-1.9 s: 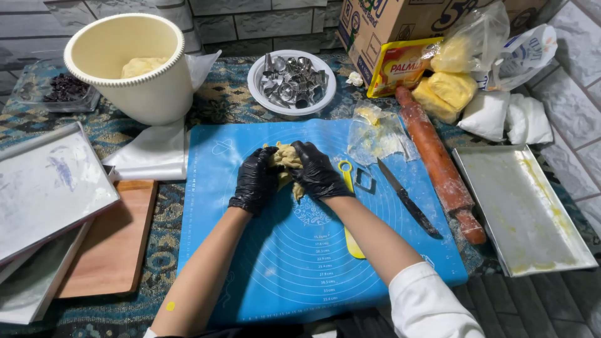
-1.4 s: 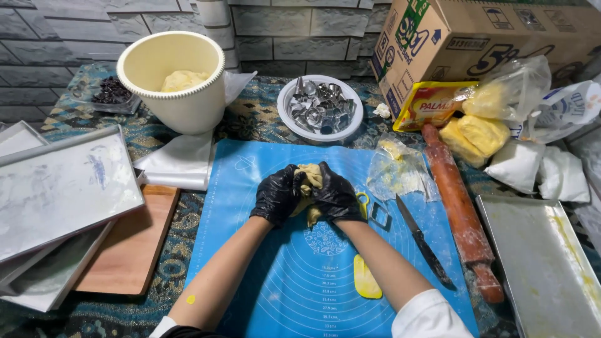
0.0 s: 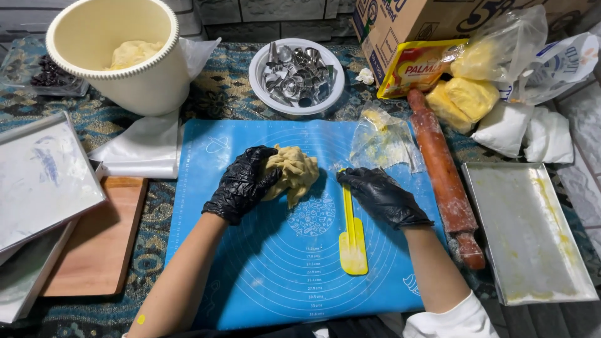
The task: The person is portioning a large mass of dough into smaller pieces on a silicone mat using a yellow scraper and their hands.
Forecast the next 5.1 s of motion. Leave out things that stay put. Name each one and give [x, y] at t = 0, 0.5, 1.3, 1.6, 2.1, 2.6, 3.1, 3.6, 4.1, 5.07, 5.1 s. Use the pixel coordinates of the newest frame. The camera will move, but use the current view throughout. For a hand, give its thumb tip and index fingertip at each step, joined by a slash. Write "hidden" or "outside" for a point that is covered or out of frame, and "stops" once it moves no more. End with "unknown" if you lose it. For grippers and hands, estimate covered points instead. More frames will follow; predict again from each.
large lump of dough: [291, 172] [288, 172] [291, 174] [288, 175] [302, 173] [303, 161] [297, 161] [297, 165] [300, 165] stops
yellow plastic spatula: [350, 225] [349, 223] [340, 225] [340, 226] [341, 228] [346, 222] [343, 231] [388, 163] [429, 145] [421, 125] [420, 124]
left hand: [281, 170]/[274, 147] [283, 188]/[273, 154] [271, 181]/[269, 164] [282, 193]/[274, 155] [297, 198]/[306, 144] [301, 172]/[298, 154] [296, 175]/[293, 147] [300, 185]/[297, 147] [306, 182]/[303, 146] stops
right hand: [351, 189]/[338, 173] [335, 187]/[340, 175] [342, 180]/[334, 160] [343, 178]/[338, 163] [353, 192]/[341, 180] [380, 175]/[372, 166] [358, 218]/[348, 213] [390, 167]/[397, 158] [442, 152]/[438, 142] [429, 122]/[432, 116] [430, 121]/[434, 117]

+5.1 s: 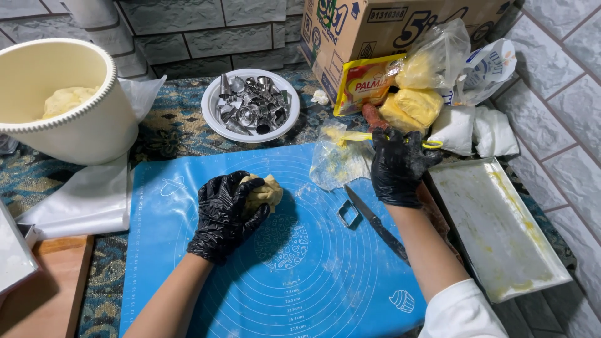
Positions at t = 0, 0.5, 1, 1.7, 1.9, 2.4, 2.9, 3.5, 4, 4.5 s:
large lump of dough: [262, 193] [261, 194] [262, 193] [261, 191] [260, 192] [259, 192] [233, 209] stops
yellow plastic spatula: [371, 136] [363, 137] [362, 134] [358, 134] [356, 134] [343, 137] [351, 142] [399, 125] [396, 124] [402, 133]
left hand: [268, 206]/[259, 171] [266, 207]/[259, 174] [267, 207]/[261, 174] [268, 202]/[263, 172] [267, 201]/[262, 173] [267, 200]/[262, 175] [288, 186]/[279, 179] [357, 124]/[341, 117] [332, 121]/[332, 114] [334, 122]/[336, 121]
right hand: [380, 132]/[383, 128] [380, 134]/[385, 129] [372, 121]/[383, 125] [383, 126]/[389, 121] [372, 127]/[376, 129] [351, 128]/[357, 126] [366, 126]/[369, 128] [363, 111]/[370, 97] [351, 125]/[356, 116] [361, 139]/[370, 119]

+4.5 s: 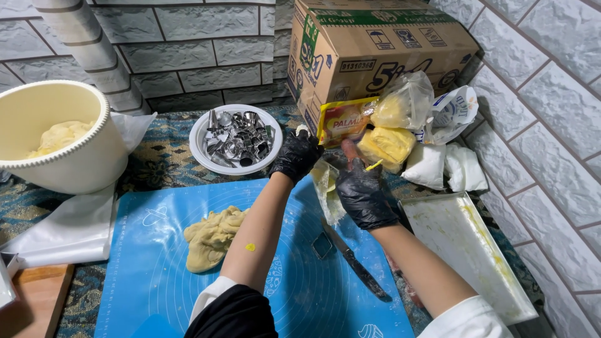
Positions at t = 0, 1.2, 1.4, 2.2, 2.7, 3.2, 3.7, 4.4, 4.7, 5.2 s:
large lump of dough: [211, 238] [211, 238] [211, 238] [240, 227] [238, 228] [216, 249] [221, 235] [218, 223] [199, 235] [193, 236]
yellow plastic spatula: [371, 167] [380, 184] [383, 184] [295, 197] [290, 205] [297, 204] [292, 210] [289, 206] [296, 206] [283, 212]
clear plastic wrapper with butter remnants: [327, 190] [326, 184] [328, 184] [329, 177] stops
left hand: [314, 153]/[316, 152] [318, 147]/[312, 143] [306, 149]/[312, 139] [246, 238]/[241, 212] [237, 235]/[229, 208] [194, 295]/[183, 265] [250, 239]/[243, 198] [226, 207]/[226, 207] [198, 222]/[206, 218] [186, 212]/[193, 217]
right hand: [335, 171]/[343, 153] [392, 190]/[387, 183] [395, 190]/[393, 179] [291, 211]/[287, 198] [284, 222]/[282, 209] [293, 228]/[282, 218] [287, 234]/[284, 220] [290, 232]/[289, 218] [287, 238]/[294, 217] [280, 243]/[276, 233]

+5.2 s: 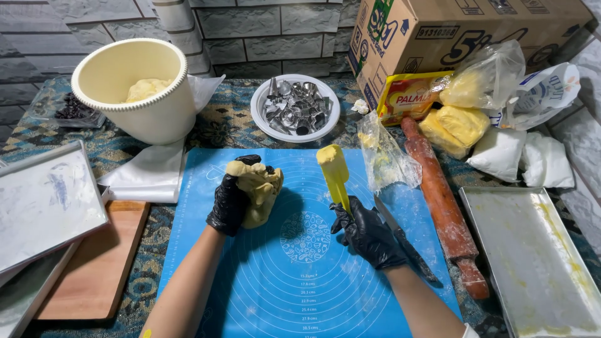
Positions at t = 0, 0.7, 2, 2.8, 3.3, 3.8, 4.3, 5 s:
large lump of dough: [257, 190] [283, 186] [281, 194] [294, 192] [287, 192] [260, 183] [243, 184] [231, 189]
yellow plastic spatula: [337, 183] [344, 185] [333, 196] stops
black-handled knife: [405, 240] [405, 240] [394, 216] [303, 201] [297, 195] [297, 202] [324, 192] [396, 225]
left hand: [251, 168]/[257, 174] [295, 197]/[284, 179] [276, 217]/[273, 173] [290, 206]/[278, 182] [290, 209]/[280, 180] [268, 187]/[247, 169] [254, 198]/[247, 157] [301, 200]/[308, 178]
right hand: [335, 210]/[330, 201] [339, 211]/[349, 190] [394, 245]/[397, 225] [303, 231]/[317, 223] [299, 220]/[312, 214] [299, 198]/[303, 216] [333, 221]/[343, 211] [408, 242]/[412, 236]

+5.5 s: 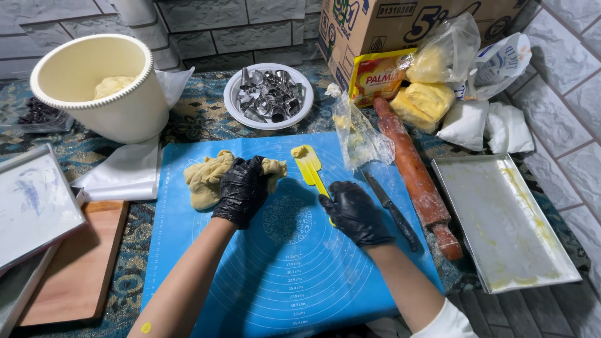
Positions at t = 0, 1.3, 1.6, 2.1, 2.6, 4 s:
small piece of dough: [272, 170] [274, 181] [252, 176] [278, 194] [284, 200] [283, 194]
yellow plastic spatula: [315, 178] [324, 170] [319, 175] [320, 181] [296, 185] [304, 207]
left hand: [271, 183]/[269, 163] [277, 181]/[275, 169] [257, 169]/[252, 167] [280, 201]/[278, 190] [275, 205]/[274, 192] [273, 208]/[276, 198]
right hand: [322, 198]/[329, 189] [332, 189]/[327, 173] [331, 190]/[325, 184] [335, 187]/[334, 201] [319, 198]/[304, 180] [328, 215]/[297, 199]

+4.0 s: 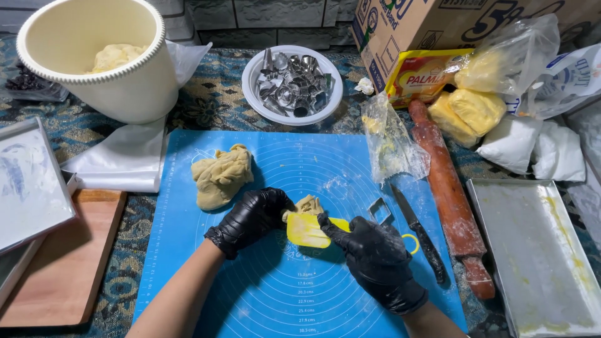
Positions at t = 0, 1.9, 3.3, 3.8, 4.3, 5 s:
small piece of dough: [306, 207] [304, 219] [304, 224] [302, 221] [305, 223] [308, 217]
yellow plastic spatula: [333, 232] [317, 226] [359, 246] [339, 238] [359, 246] [357, 245]
left hand: [293, 222]/[298, 211] [286, 222]/[291, 213] [284, 226]/[286, 215] [282, 209]/[285, 212] [296, 220]/[298, 212] [301, 209]/[288, 219]
right hand: [356, 238]/[323, 217] [348, 236]/[339, 222] [374, 253]/[346, 228] [349, 249]/[336, 230] [342, 254]/[319, 233] [374, 258]/[343, 232]

